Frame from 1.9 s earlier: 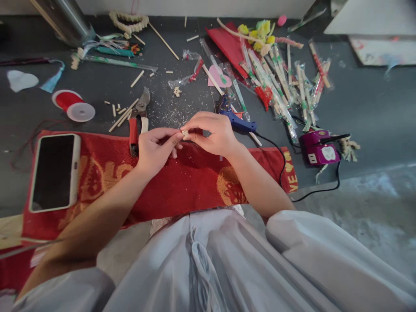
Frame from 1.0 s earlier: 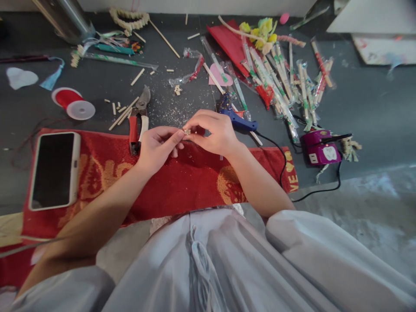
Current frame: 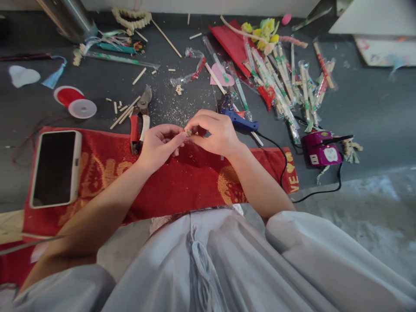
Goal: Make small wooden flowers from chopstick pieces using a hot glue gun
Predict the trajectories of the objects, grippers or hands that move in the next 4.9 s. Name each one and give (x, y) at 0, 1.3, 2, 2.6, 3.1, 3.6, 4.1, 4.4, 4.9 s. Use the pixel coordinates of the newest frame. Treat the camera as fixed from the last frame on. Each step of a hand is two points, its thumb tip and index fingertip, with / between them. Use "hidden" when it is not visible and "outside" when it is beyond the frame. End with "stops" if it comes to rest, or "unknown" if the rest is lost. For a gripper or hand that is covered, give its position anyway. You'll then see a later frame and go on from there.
small wooden flower: (188, 133) (186, 132) (184, 127) (184, 129) (184, 129) (170, 119) (174, 126) stops
left hand: (190, 134)/(186, 138) (185, 129)/(182, 138) (187, 125)/(181, 137) (187, 129)/(185, 131) (186, 131)/(187, 127) (175, 120)/(170, 122) (174, 130)/(173, 130) (172, 131)/(174, 132) (166, 132)/(174, 130)
right hand: (186, 133)/(185, 133) (183, 137)/(184, 131) (186, 131)/(184, 127) (188, 128)/(188, 131) (190, 128)/(190, 132) (196, 123)/(194, 126) stops

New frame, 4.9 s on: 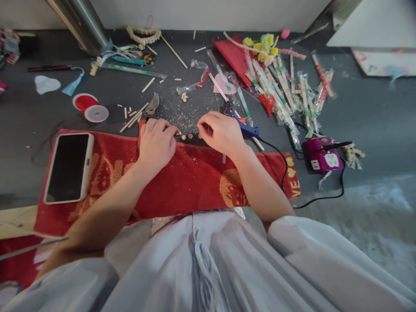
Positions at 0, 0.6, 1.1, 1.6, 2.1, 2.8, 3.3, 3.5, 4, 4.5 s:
small wooden flower: (190, 136) (190, 136) (190, 136) (190, 136) (190, 136) (193, 127) (192, 137) stops
left hand: (172, 135)/(178, 134) (174, 135)/(179, 130) (172, 135)/(181, 132) (177, 138)/(184, 139) (177, 137)/(183, 137) (178, 138)/(185, 139) (176, 137)/(183, 139) (172, 135)/(180, 136) (173, 136)/(179, 139) (174, 138)/(181, 140)
right hand: (201, 125)/(199, 128) (202, 124)/(200, 128) (210, 120)/(206, 123) (209, 120)/(205, 123) (193, 139)/(190, 135) (196, 127)/(193, 127) (194, 138)/(192, 138) (195, 137)/(192, 135) (200, 128)/(197, 132) (198, 130)/(197, 134)

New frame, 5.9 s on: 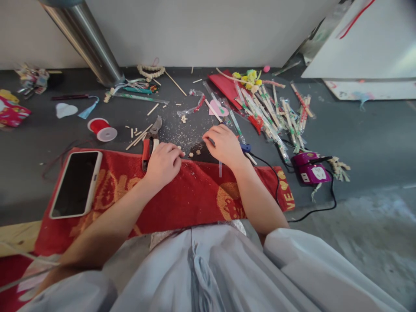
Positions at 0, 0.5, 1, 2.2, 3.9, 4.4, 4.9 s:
blue hot glue gun: (242, 146) (242, 146) (242, 146) (242, 146) (245, 113) (245, 114) (232, 118)
short chopstick piece: hidden hidden hidden hidden (183, 117) (185, 117) (202, 140)
left hand: (177, 155)/(182, 157) (177, 155)/(183, 158) (177, 156)/(183, 158) (179, 157)/(184, 159) (182, 118)/(179, 118) (182, 116)/(181, 118) (204, 143)/(200, 147)
right hand: (206, 138)/(203, 141) (204, 139)/(202, 142) (203, 140)/(201, 143) (225, 133)/(221, 136) (235, 119)/(234, 122) (235, 120)/(234, 124) (216, 142)/(219, 130)

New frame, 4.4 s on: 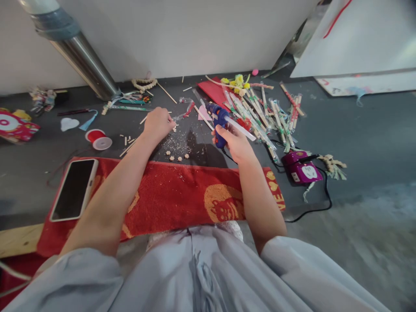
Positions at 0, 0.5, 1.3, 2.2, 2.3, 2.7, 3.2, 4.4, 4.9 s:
blue hot glue gun: (220, 120) (206, 124) (201, 128) (204, 124) (204, 126) (200, 133) (198, 135) stops
short chopstick piece: (175, 124) (184, 145) (191, 152) (177, 143) (173, 140) (166, 136) stops
left hand: (171, 124)/(171, 125) (186, 148)/(182, 151) (194, 152)/(190, 157) (179, 138)/(176, 147) (175, 137)/(171, 145) (166, 133)/(163, 143) stops
right hand: (213, 125)/(217, 128) (196, 146)/(202, 135) (189, 155)/(191, 137) (201, 135)/(197, 136) (201, 137)/(198, 141) (197, 145)/(200, 151) (195, 150)/(203, 157) (196, 150)/(203, 160) (195, 151)/(203, 162)

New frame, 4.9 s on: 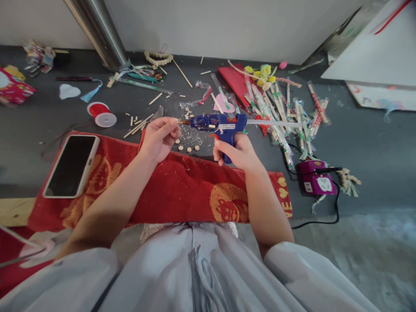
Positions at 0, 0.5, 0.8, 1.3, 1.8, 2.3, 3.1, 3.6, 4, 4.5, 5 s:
blue hot glue gun: (223, 126) (223, 125) (223, 125) (223, 127) (253, 112) (234, 138) stops
short chopstick piece: (179, 121) (180, 123) (180, 122) (177, 120) (177, 120) (180, 130) (176, 137) (177, 138) (178, 138) (179, 136) (189, 137)
short chopstick piece: hidden hidden hidden hidden hidden hidden hidden (186, 114) (186, 113) (189, 134) (192, 137)
left hand: (181, 119)/(174, 125) (182, 120)/(176, 128) (181, 119)/(176, 127) (179, 118)/(173, 124) (180, 118)/(175, 125) (181, 129)/(176, 135) (178, 138)/(176, 141) (179, 140)/(176, 143) (179, 139)/(176, 143) (179, 141)/(179, 143) (186, 148)/(186, 148)
right hand: (211, 143)/(217, 156) (212, 142)/(218, 154) (212, 142)/(218, 155) (212, 143)/(217, 153) (240, 125)/(237, 128) (240, 146)/(240, 133) (190, 116)/(189, 119) (188, 113)/(188, 115) (189, 111)/(187, 114) (191, 136)/(192, 132) (193, 138)/(197, 131)

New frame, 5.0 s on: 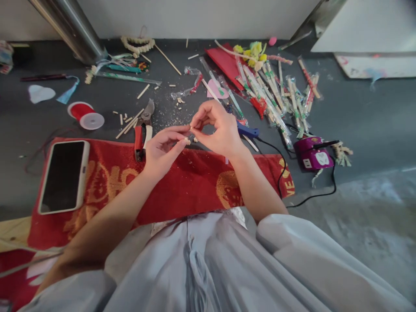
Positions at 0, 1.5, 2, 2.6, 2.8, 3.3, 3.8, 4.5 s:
short chopstick piece: (188, 129) (183, 135) (183, 135) (182, 135) (182, 136) stops
short chopstick piece: (191, 129) (185, 135) (185, 136) (184, 135) (184, 136) stops
left hand: (188, 141)/(186, 141) (185, 138)/(184, 137) (184, 138)/(184, 138) (183, 134)/(182, 140) (183, 135)/(182, 141) (185, 139)/(182, 143) stops
right hand: (192, 129)/(196, 122) (183, 137)/(197, 127) (184, 136)/(195, 130) (192, 137)/(191, 142) (194, 139)/(188, 145) (193, 143)/(184, 146) (183, 141)/(186, 139) (181, 140)/(185, 142)

